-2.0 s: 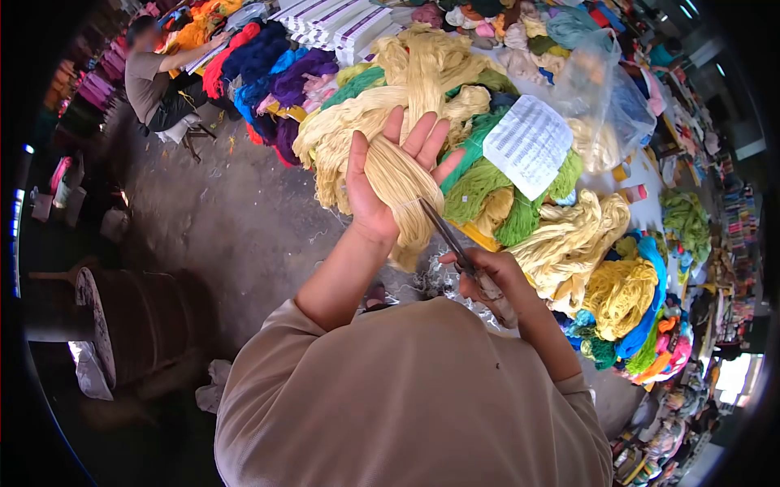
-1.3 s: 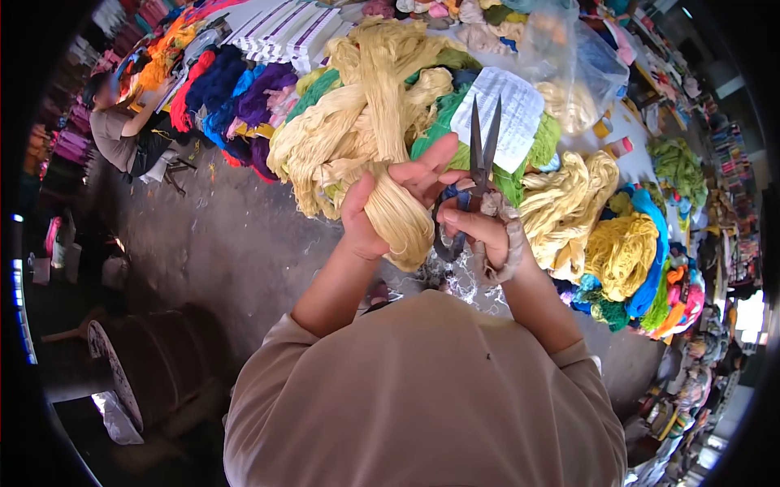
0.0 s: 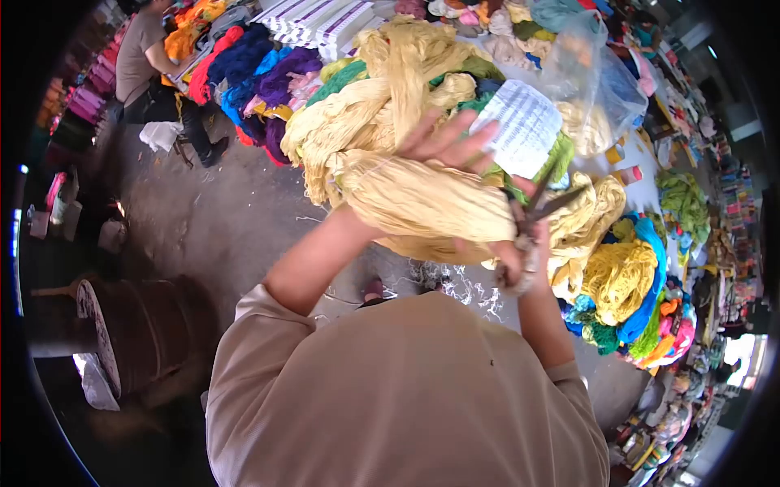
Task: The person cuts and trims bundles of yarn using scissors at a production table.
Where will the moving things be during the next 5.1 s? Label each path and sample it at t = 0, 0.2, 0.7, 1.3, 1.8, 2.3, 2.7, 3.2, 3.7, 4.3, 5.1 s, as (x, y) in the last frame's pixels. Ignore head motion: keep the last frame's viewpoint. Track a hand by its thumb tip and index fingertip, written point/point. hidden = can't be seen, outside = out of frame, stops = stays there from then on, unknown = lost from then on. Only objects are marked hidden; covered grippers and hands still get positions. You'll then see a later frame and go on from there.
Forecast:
large scissors with wrapped handles: (526, 222) (558, 220) (487, 242) (463, 240) (442, 238) (530, 290) (543, 213) (470, 247) (455, 239) (482, 236) (533, 249)
pale yellow yarn skein: (427, 203) (408, 194) (403, 184) (397, 190) (433, 185) (373, 174) (430, 197) (394, 184) (399, 194) (424, 203) (424, 194)
left hand: (477, 240)/(496, 155) (387, 230)/(387, 117) (334, 133)/(404, 101) (327, 136)/(396, 108) (400, 138)/(430, 127) (448, 169)/(434, 121) (439, 247)/(445, 154) (321, 143)/(401, 114) (338, 144)/(398, 122) (381, 147)/(410, 139) (500, 239)/(497, 170)
right hand: (495, 240)/(516, 182) (528, 239)/(533, 193) (475, 253)/(464, 243) (456, 258)/(445, 242) (454, 238)/(437, 210) (522, 287)/(520, 267) (515, 248)/(506, 189) (470, 246)/(451, 250) (455, 248)/(438, 243) (460, 231)/(464, 205) (488, 263)/(527, 209)

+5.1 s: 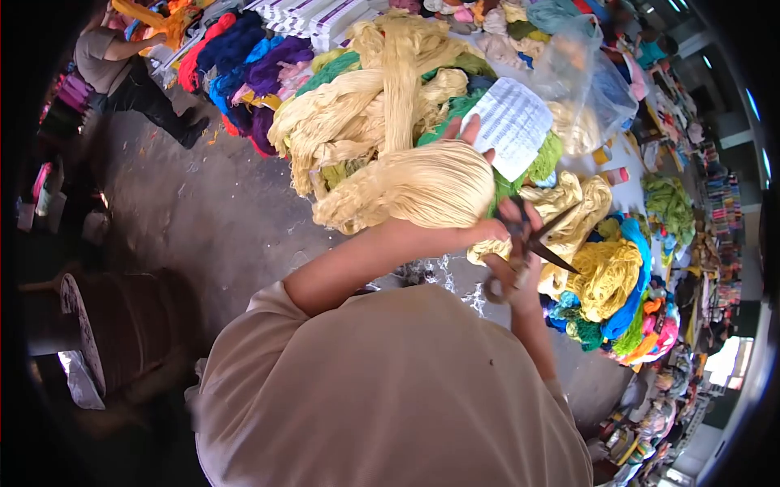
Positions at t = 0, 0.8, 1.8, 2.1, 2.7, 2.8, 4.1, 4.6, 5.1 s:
large scissors with wrapped handles: (526, 243) (548, 211) (508, 181) (444, 240) (437, 244) (437, 241) (492, 279) (562, 192) (585, 215)
pale yellow yarn skein: (420, 185) (439, 168) (421, 180) (375, 189) (379, 192) (378, 192) (307, 157) (402, 153) (387, 170)
left hand: (496, 232)/(495, 164) (318, 100)/(375, 96) (353, 101)/(402, 107) (278, 95)/(344, 76) (300, 104)/(370, 85) (299, 104)/(369, 84) (354, 114)/(388, 112) (372, 167)/(371, 126) (242, 162)/(260, 94)
right hand: (481, 256)/(522, 204) (543, 199)/(532, 203) (482, 192)/(484, 167) (439, 262)/(424, 242) (426, 274)/(416, 245) (426, 273)/(417, 243) (493, 272)/(489, 253) (521, 204)/(552, 150) (559, 211)/(579, 186)

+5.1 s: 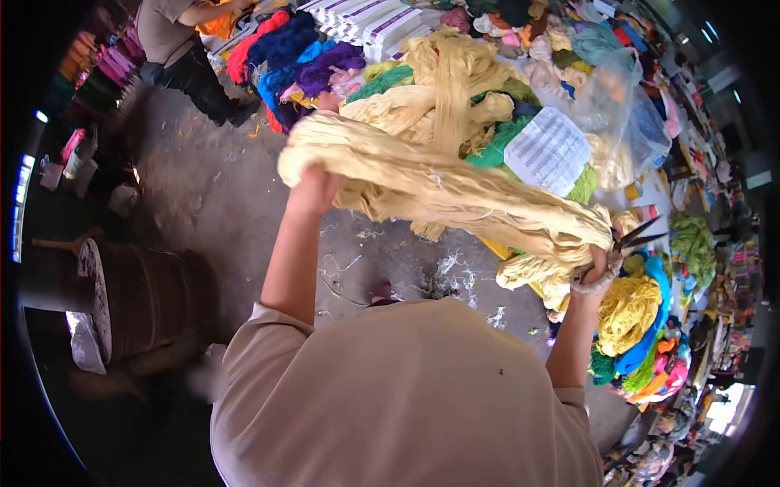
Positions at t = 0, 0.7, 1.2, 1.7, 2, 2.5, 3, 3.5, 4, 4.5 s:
large scissors with wrapped handles: (615, 250) (599, 238) (563, 198) (509, 209) (513, 206) (566, 205) (499, 151) (420, 225) (375, 246) (348, 246)
pale yellow yarn skein: (445, 189) (438, 192) (416, 204) (384, 195) (387, 190) (355, 195) (366, 173) (308, 171) (307, 197) (302, 200)
left hand: (312, 161)/(328, 98) (312, 103)/(337, 109) (301, 216)/(391, 125) (304, 163)/(418, 113) (350, 150)/(448, 126) (312, 135)/(347, 119) (399, 122)/(409, 108) (378, 164)/(392, 157) (302, 212)/(333, 221) (261, 194)/(299, 209)
right hand: (593, 244)/(613, 222) (592, 238)/(582, 223) (559, 202)/(550, 199) (477, 220)/(497, 181) (469, 207)/(493, 169) (537, 200)/(554, 176) (487, 128)/(475, 106) (410, 230)/(400, 230) (361, 258)/(356, 263) (337, 262)/(344, 276)

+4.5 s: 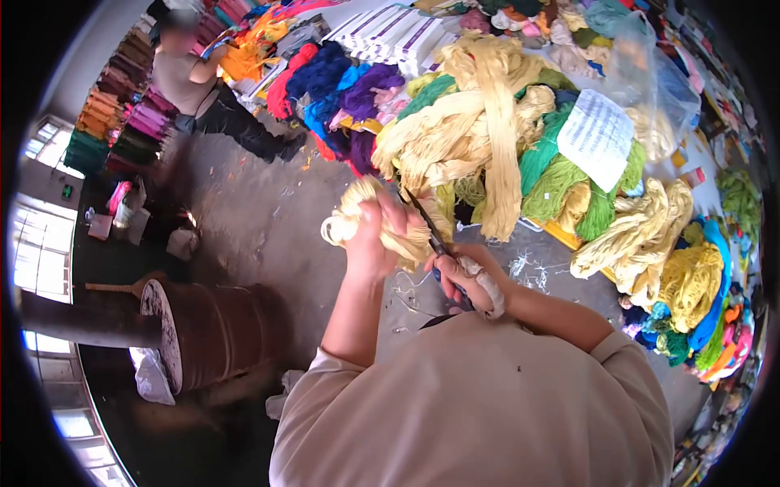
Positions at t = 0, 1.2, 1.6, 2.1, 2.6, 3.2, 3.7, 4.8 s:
large scissors with wrapped handles: (441, 247) (581, 278) (645, 300) (680, 203) (688, 219) (763, 236) (690, 262) (635, 291)
pale yellow yarn skein: (372, 219) (425, 134) (541, 44) (433, 91) stops
pale yellow yarn skein: (622, 231) (622, 231) (622, 231) (628, 227) (643, 226) (695, 246) (592, 192) (547, 226)
left hand: (353, 205)/(391, 216) (380, 1)/(398, 22) outside (602, 92)/(599, 98) (618, 195)/(618, 197) (645, 242)/(644, 243) (593, 127)/(642, 120) (548, 209)/(608, 189)
right hand: (434, 262)/(439, 278) (567, 287)/(571, 272) (633, 301)/(638, 296) (681, 206)/(683, 204) (686, 207)/(694, 205) (743, 228)/(762, 213) (673, 271)/(682, 248) (621, 312)/(619, 286)

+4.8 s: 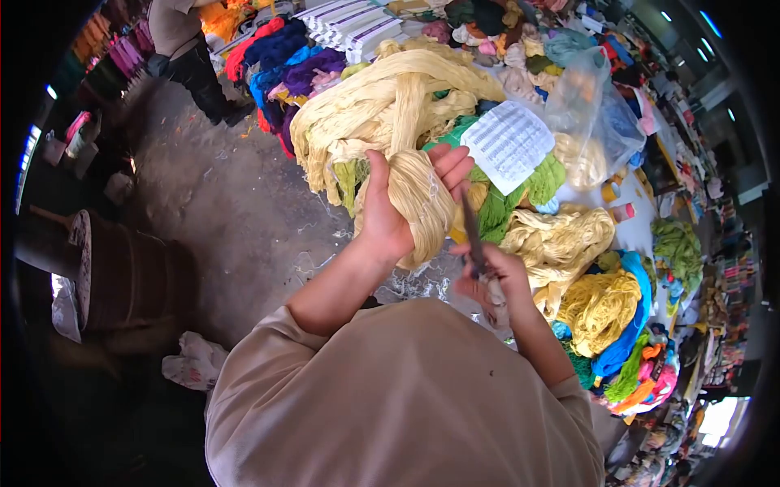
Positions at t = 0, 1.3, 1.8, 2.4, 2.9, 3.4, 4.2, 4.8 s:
large scissors with wrapped handles: (479, 262) (554, 244) (443, 275) (431, 260) (497, 265) (524, 263) (453, 270) (435, 266)
pale yellow yarn skein: (418, 205) (414, 197) (396, 188) (394, 198) (401, 210) (419, 206) (396, 189) (394, 189)
left hand: (364, 148)/(447, 145) (375, 241)/(369, 143) (325, 147)/(388, 138) (323, 155)/(383, 150) (348, 151)/(422, 142) (494, 244)/(498, 194) (318, 147)/(398, 126) (318, 154)/(394, 137)
right hand: (460, 282)/(457, 251) (531, 265)/(530, 222) (439, 290)/(427, 278) (428, 276)/(416, 262) (474, 264)/(476, 242) (477, 286)/(515, 229) (457, 267)/(436, 268) (432, 285)/(419, 268)

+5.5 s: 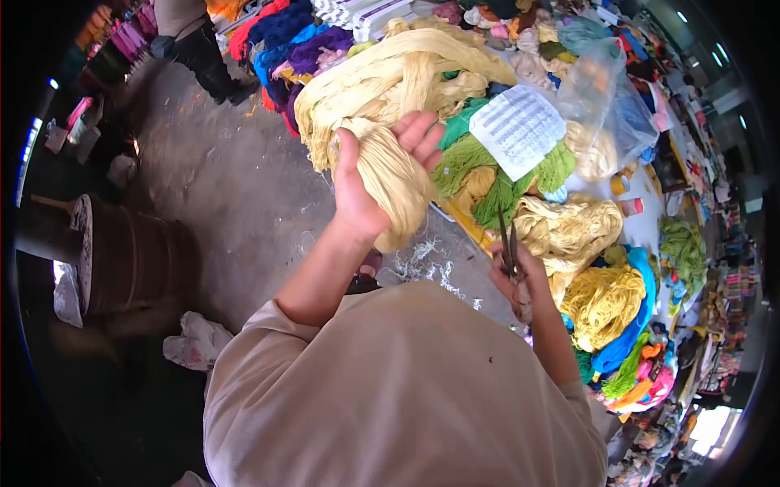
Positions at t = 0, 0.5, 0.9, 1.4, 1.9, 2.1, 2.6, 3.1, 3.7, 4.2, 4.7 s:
large scissors with wrapped handles: (511, 262) (514, 240) (527, 232) (421, 240) (412, 210) (424, 211) (429, 226) (423, 212) (442, 206) (432, 201) (441, 205)
pale yellow yarn skein: (392, 180) (443, 196) (403, 174) (371, 114) (338, 172) (355, 176) (375, 159) (386, 169) (376, 168) stops
left hand: (334, 127)/(417, 112) (501, 274)/(519, 185) (257, 146)/(344, 82) (374, 67)/(383, 68) (302, 153)/(346, 163) (338, 156)/(377, 176) (377, 127)/(406, 151) (397, 162)/(406, 191) (345, 109)/(366, 126) (351, 110)/(376, 130) (369, 121)/(388, 144)
right hand: (506, 258)/(494, 249) (477, 246)/(508, 185) (508, 223)/(517, 192) (435, 239)/(397, 235) (398, 240)/(396, 208) (406, 236)/(408, 211) (425, 240)/(417, 254) (421, 216)/(405, 231) (453, 204)/(420, 225) (449, 195)/(413, 228) (458, 206)/(422, 231)

